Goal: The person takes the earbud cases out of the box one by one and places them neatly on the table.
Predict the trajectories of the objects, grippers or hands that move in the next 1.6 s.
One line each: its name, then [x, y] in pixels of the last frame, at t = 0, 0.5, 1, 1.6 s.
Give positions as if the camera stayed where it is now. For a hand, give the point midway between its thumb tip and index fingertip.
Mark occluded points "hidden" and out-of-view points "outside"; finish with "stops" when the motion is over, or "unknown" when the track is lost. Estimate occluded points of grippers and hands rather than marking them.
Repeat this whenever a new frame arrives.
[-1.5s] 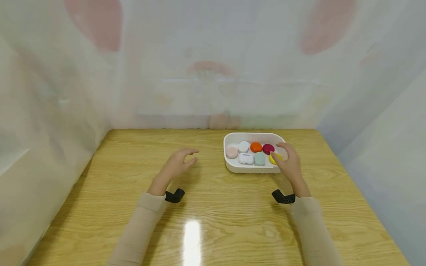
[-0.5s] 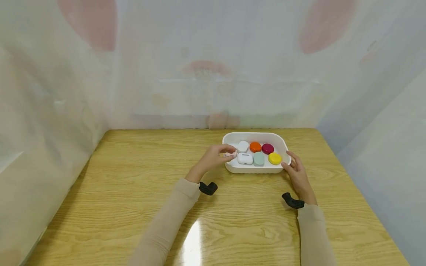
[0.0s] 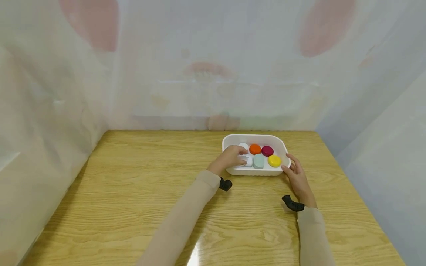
white rectangular earbud case: [246, 161] [246, 161] [246, 160] [237, 152]
left hand: [247, 159] [245, 163] [246, 161] [235, 153]

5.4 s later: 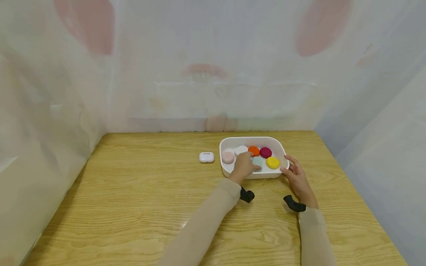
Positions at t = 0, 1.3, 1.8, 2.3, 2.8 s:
mint green earbud case: [257, 163] [257, 162] [255, 158] [240, 153] [217, 152]
left hand: [257, 163] [258, 162] [256, 160] [239, 155] [216, 153]

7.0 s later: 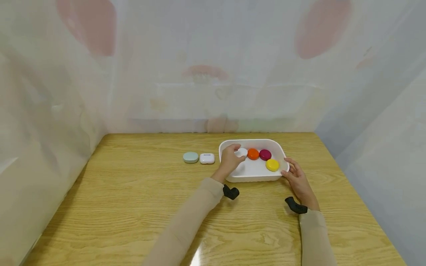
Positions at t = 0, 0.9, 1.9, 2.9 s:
white oval earbud case: [241, 153] [241, 153] [245, 151] [216, 151]
left hand: [243, 151] [240, 156] [243, 153] [212, 152]

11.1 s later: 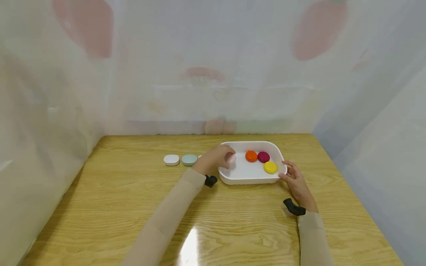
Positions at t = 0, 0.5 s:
pale pink round earbud case: [230, 158] [219, 158]
left hand: [231, 160] [221, 159]

